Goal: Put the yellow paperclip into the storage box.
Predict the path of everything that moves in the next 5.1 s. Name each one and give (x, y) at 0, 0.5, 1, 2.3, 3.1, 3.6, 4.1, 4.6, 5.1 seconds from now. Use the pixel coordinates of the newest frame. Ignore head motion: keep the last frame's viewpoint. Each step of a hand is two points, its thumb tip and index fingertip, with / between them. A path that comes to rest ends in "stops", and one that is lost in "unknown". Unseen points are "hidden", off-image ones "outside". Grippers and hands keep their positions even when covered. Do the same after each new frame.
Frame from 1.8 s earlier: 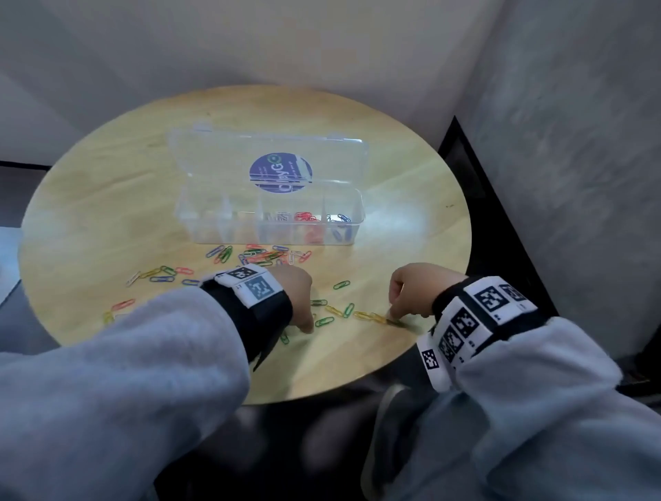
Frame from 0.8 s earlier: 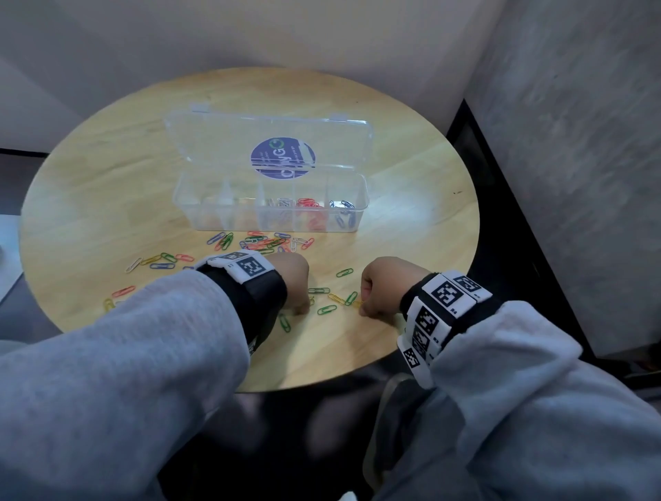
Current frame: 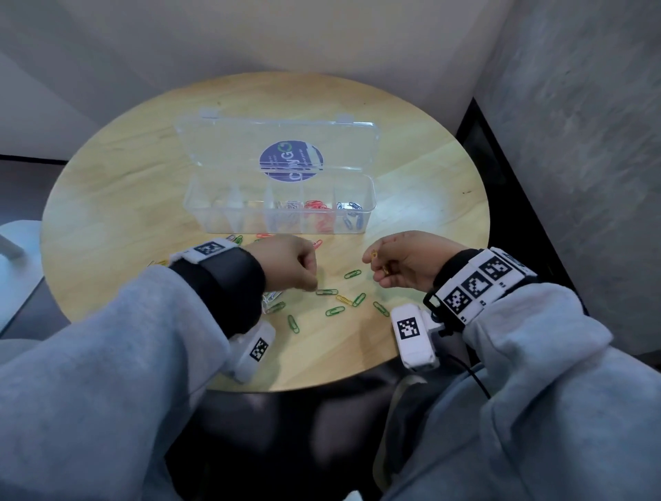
bunch of yellow paperclips: (374, 255) hidden hidden (351, 253) (342, 264) hidden hidden hidden hidden
bunch of yellow paperclips: hidden (263, 237) (231, 262) hidden hidden hidden hidden hidden hidden
left hand: (313, 285)/(312, 278) (266, 227)/(277, 223) (262, 247)/(264, 252) (264, 288)/(262, 284) (255, 292)/(248, 284) (256, 288)/(246, 281) (258, 288)/(247, 282) (251, 282)/(245, 268) (238, 278)/(229, 272)
right hand: (375, 265)/(366, 262) (353, 292)/(366, 291) (353, 302)/(347, 300) (344, 242)/(334, 244) (315, 258)/(330, 259) (308, 265)/(324, 271) (311, 261)/(325, 270) (300, 266)/(317, 267) (260, 273)/(251, 269)

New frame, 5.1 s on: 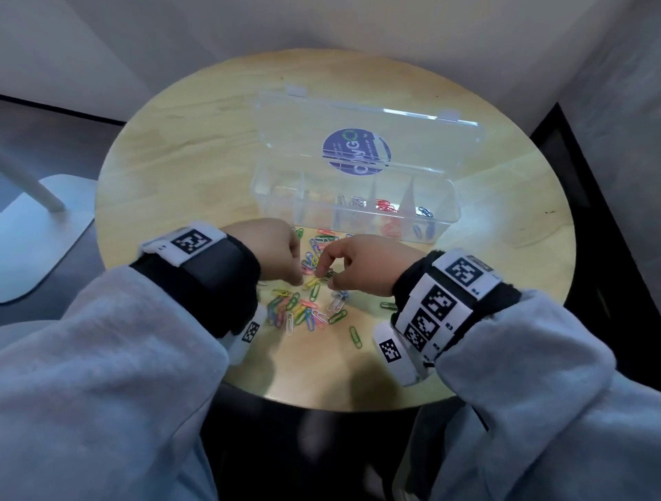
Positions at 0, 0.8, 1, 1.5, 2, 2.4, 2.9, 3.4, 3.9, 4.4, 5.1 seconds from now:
bunch of yellow paperclips: hidden hidden hidden (346, 268) (341, 276) (337, 283) (332, 291) (316, 287) hidden hidden (352, 272)
bunch of yellow paperclips: hidden hidden hidden (238, 240) (229, 257) (241, 284) hidden hidden hidden hidden (253, 255)
left hand: (301, 278)/(293, 270) (289, 300)/(282, 294) (299, 282)/(288, 281) (236, 229)/(231, 229) (247, 247)/(264, 260) (262, 283)/(267, 291) (257, 307)/(269, 303) (251, 308)/(263, 306) (271, 289)/(259, 286) (274, 274)/(259, 274) (277, 249)/(273, 250)
right hand: (327, 277)/(316, 271) (331, 292)/(333, 291) (336, 290)/(343, 287) (338, 262)/(318, 259) (310, 286)/(329, 287) (310, 318)/(290, 309) (317, 304)/(316, 305) (304, 305)/(303, 293) (298, 310)/(315, 285) (312, 318)/(311, 313) (338, 265)/(342, 259)

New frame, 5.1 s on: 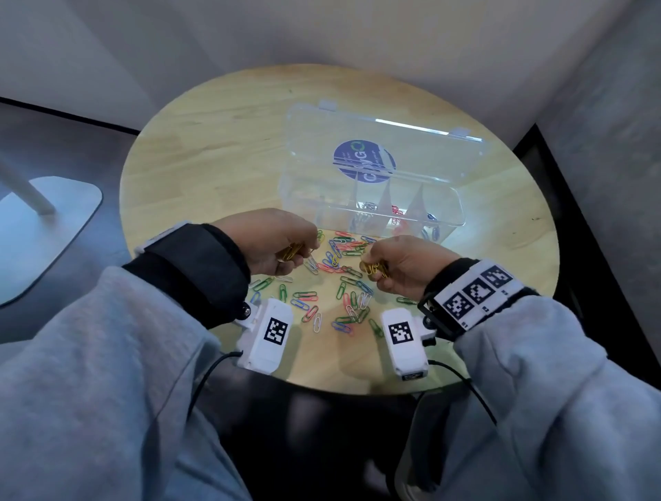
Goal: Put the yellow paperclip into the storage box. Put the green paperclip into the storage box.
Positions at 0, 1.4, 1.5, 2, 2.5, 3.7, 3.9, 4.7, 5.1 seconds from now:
bunch of yellow paperclips: (374, 269) (365, 188) (358, 185) (345, 202) stops
bunch of yellow paperclips: (291, 251) (328, 180) (335, 181) (343, 200) stops
left hand: (312, 247)/(313, 246) (323, 129)/(350, 157) (322, 122)/(353, 151) (365, 187)/(358, 188) (331, 283)/(322, 278) (351, 282)/(357, 268) (357, 283)/(363, 259) (352, 285)/(352, 280) (336, 297)/(342, 291)
right hand: (362, 262)/(368, 256) (372, 184)/(355, 166) (366, 178)/(352, 163) (412, 206)/(401, 200) (453, 312)/(461, 309) (434, 314)/(427, 293) (429, 311)/(427, 277) (439, 308)/(439, 307) (435, 301)/(428, 294)

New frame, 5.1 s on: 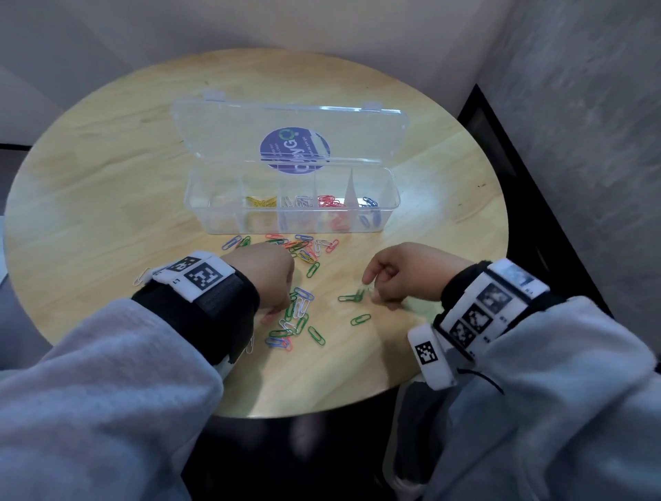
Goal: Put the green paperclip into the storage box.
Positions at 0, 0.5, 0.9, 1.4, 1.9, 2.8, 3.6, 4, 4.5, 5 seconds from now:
bunch of green paperclips: hidden (288, 254) (253, 261) hidden hidden hidden hidden hidden (219, 263) (211, 270)
bunch of green paperclips: hidden hidden hidden (343, 288) (349, 295) (384, 277) hidden hidden (360, 282) hidden
left hand: (267, 311)/(277, 301) (285, 271)/(293, 256) (267, 249)/(280, 249) (291, 312)/(281, 306) (294, 315)/(285, 312) (303, 315)/(283, 291) (275, 335)/(275, 330) (280, 324)/(271, 321) (229, 253)/(224, 247) (225, 260)/(240, 270)
right hand: (378, 295)/(368, 289) (376, 271)/(370, 270) (341, 299)/(337, 277) (340, 293)/(341, 279) (355, 293)/(357, 296) (368, 272)/(358, 263) (357, 321)/(358, 306) (355, 323)/(361, 318) (345, 273)/(334, 278) (317, 342)/(314, 322)

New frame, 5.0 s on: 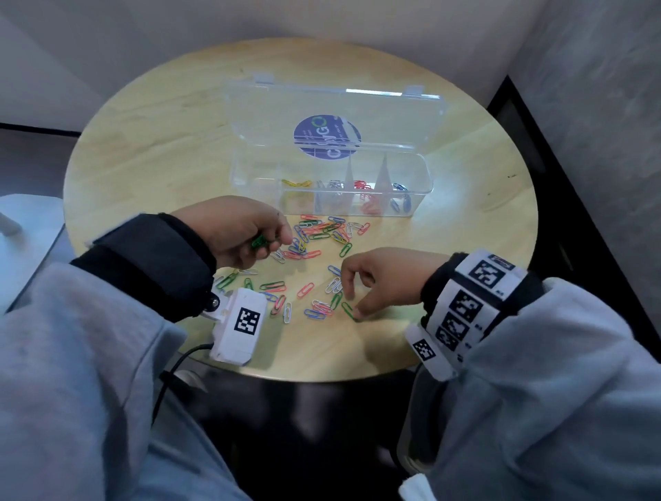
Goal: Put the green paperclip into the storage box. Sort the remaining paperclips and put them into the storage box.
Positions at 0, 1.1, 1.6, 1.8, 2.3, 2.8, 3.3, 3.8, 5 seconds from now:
bunch of green paperclips: (258, 242) hidden hidden (293, 268) (290, 255) (289, 247) (280, 203) (234, 181) (258, 184)
bunch of green paperclips: hidden hidden hidden hidden hidden (393, 270) (387, 210) (327, 173) (263, 181)
left hand: (270, 234)/(286, 242) (273, 295)/(272, 284) (287, 279)/(275, 275) (301, 266)/(297, 259) (312, 257)/(304, 244) (312, 243)/(310, 231) (288, 180)/(301, 178) (219, 137)/(253, 150) (289, 287)/(292, 280)
right hand: (352, 315)/(349, 296) (341, 314)/(342, 298) (369, 270)/(376, 267) (401, 275)/(406, 273) (415, 343)/(396, 338) (377, 294)/(384, 290) (378, 192)/(370, 187) (326, 169)/(306, 156) (358, 273)/(357, 263)

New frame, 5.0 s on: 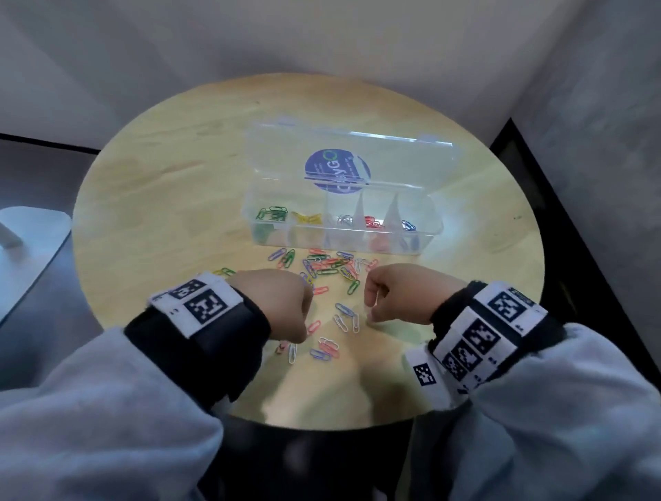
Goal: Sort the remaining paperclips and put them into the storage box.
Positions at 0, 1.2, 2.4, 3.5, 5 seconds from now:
white paperclip: (355, 323) (358, 327) (365, 314) hidden hidden
left hand: (297, 327)/(300, 319) (300, 351)/(284, 335) (299, 354)/(296, 341) (340, 332)/(333, 330) (316, 338)/(314, 333)
right hand: (367, 314)/(366, 304) (358, 331)/(377, 314) (370, 320)/(366, 316) (373, 273)/(397, 282) (367, 274)/(373, 280)

